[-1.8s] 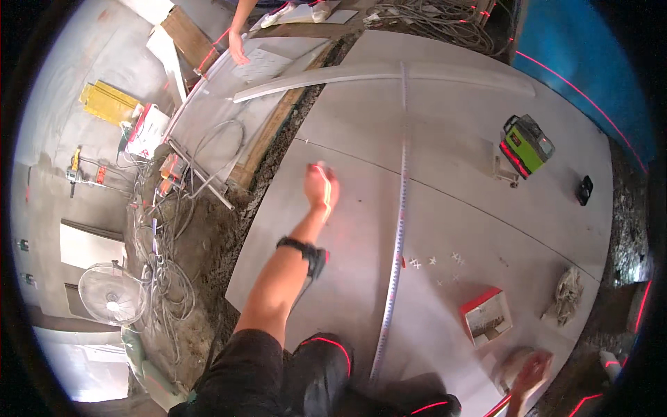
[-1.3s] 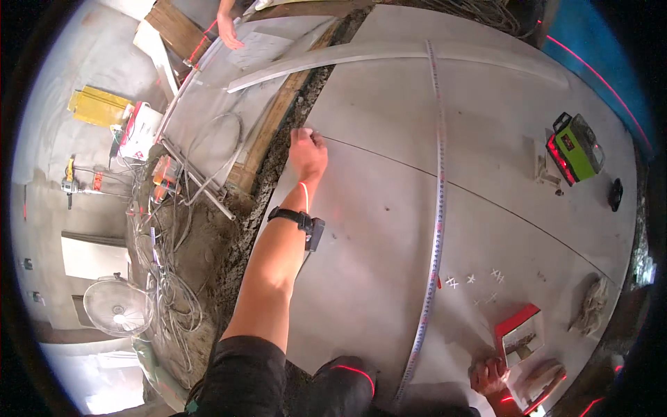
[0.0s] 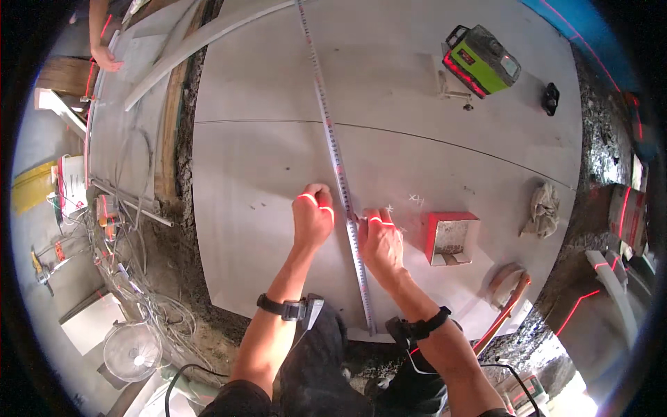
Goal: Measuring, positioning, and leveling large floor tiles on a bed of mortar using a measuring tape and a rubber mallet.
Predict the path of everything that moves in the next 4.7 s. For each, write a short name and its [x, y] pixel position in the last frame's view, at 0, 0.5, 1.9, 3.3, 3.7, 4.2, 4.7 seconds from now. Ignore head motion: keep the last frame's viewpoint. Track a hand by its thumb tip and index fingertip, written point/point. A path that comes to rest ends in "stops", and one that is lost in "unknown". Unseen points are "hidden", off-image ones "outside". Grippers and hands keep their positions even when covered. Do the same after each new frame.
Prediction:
measuring tape strip: [333, 146] [327, 134] [432, 122] stops
small red blade: [356, 217] hidden [398, 130] hidden [369, 128] [370, 127] [361, 126]
left hand: [322, 193]/[325, 193] [339, 191]/[336, 193] [302, 193]/[293, 183] [258, 197]/[243, 187] [259, 196]/[244, 186] [260, 195]/[246, 187] [253, 195]/[234, 188]
right hand: [364, 226]/[367, 218] [362, 233]/[365, 227] [407, 141]/[407, 137] [417, 140]/[423, 138] [379, 132]/[392, 133] [380, 133]/[391, 134] [271, 154]/[274, 151]

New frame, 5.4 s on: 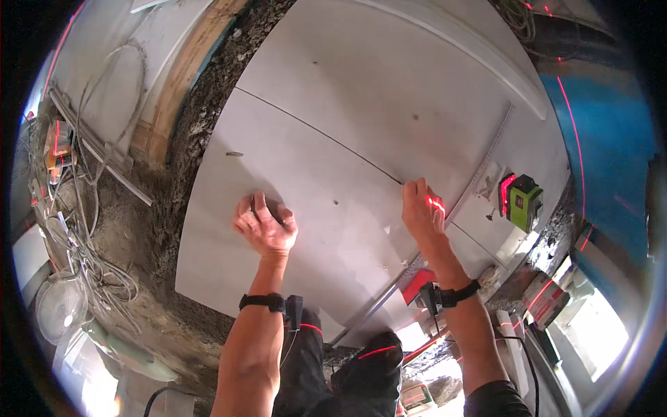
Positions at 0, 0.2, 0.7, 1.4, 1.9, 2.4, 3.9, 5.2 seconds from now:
crumpled rag: [484, 280] [484, 280] [484, 280] [484, 280] [484, 280] [484, 280] [411, 338] [241, 166]
small red blade: [403, 185] [399, 183] [372, 163] hidden hidden [351, 238] hidden [386, 309]
left hand: [278, 205]/[259, 192] [279, 205]/[260, 192] [282, 207]/[263, 192] [287, 210]/[269, 196] [289, 213]/[273, 199] [279, 200]/[263, 188] [416, 361]/[426, 350] [251, 175]/[237, 169]
right hand: [407, 194]/[409, 192] [407, 194]/[409, 192] [387, 174]/[388, 173] [183, 81]/[184, 79] [193, 93]/[203, 95] [359, 242]/[350, 245] [415, 353]/[409, 357] [390, 308]/[378, 315]

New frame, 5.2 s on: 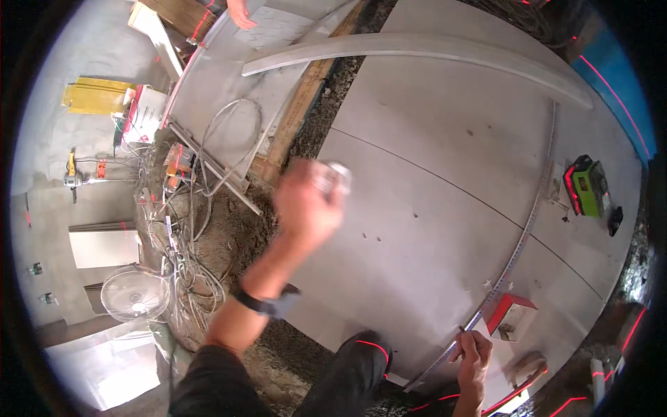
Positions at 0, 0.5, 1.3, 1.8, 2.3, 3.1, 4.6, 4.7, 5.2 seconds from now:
crumpled rag: [333, 179] [266, 119] [359, 303] [354, 298] [343, 283] [343, 278] [369, 294] [369, 293] [365, 283]
small red blade: [462, 329] [466, 344] [492, 360] stops
white cross tile spacer: hidden hidden hidden hidden [383, 143] hidden [354, 139] stops
left hand: [338, 177]/[327, 171] [250, 121]/[239, 114] [341, 260]/[331, 259] [348, 267]/[338, 266] [354, 271]/[343, 268] [359, 274]/[347, 269] [341, 266]/[330, 262] [340, 266]/[329, 261] [322, 261]/[316, 252]
right hand: [467, 331]/[455, 342] [466, 347]/[455, 354] [471, 334]/[477, 334] [465, 286]/[471, 283] [387, 146]/[388, 150] [357, 134]/[365, 135] [589, 297]/[586, 297] [591, 299]/[588, 299] [598, 299]/[598, 299]

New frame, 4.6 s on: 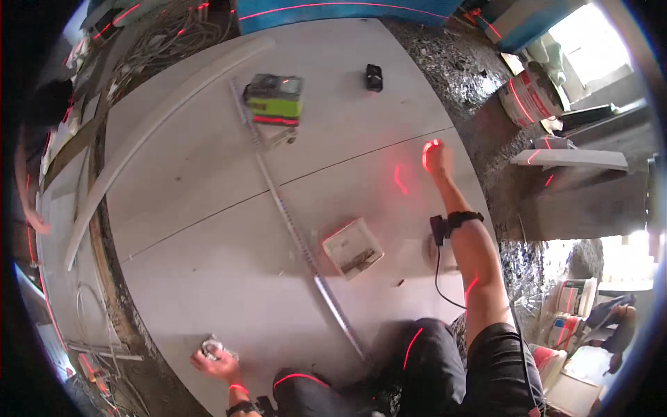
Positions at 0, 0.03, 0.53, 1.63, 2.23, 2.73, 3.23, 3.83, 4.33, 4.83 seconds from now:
measuring tape strip: [279, 203] [279, 203] [279, 203] [279, 203] [279, 203] [279, 203] [279, 203] [243, 232] [233, 236] [216, 242]
red and white cardboard box: [352, 248] [352, 248] [352, 248] [352, 248] [352, 248] [352, 248] [348, 255] [373, 260] [371, 258] [377, 257]
crumpled rag: [213, 348] [212, 348] [218, 343] [222, 360] stops
left hand: [209, 346]/[205, 350] [209, 347]/[204, 350] [201, 354]/[195, 352] [177, 293]/[158, 288] [224, 297]/[190, 291] [238, 291]/[208, 286] [311, 265]/[296, 266] [265, 272]/[261, 275] [264, 267]/[258, 272] [283, 266]/[279, 263]
right hand: [430, 142]/[430, 145] [435, 141]/[436, 143] [451, 131]/[452, 132] [452, 199]/[452, 180] [444, 128]/[443, 122] [451, 115]/[446, 118] [347, 241]/[338, 227] [322, 228]/[320, 225] [324, 229]/[318, 226] [320, 233]/[316, 228]

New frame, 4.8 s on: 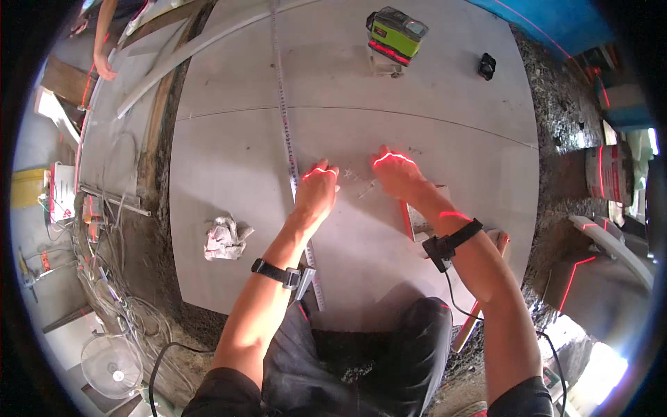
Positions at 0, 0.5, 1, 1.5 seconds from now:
left hand: [334, 184]/[332, 178] [329, 187]/[325, 185] [414, 187]/[409, 187] [348, 181]/[352, 164]
right hand: [382, 172]/[381, 166] [406, 183]/[405, 180] [367, 248]/[367, 244] [368, 190]/[365, 181]

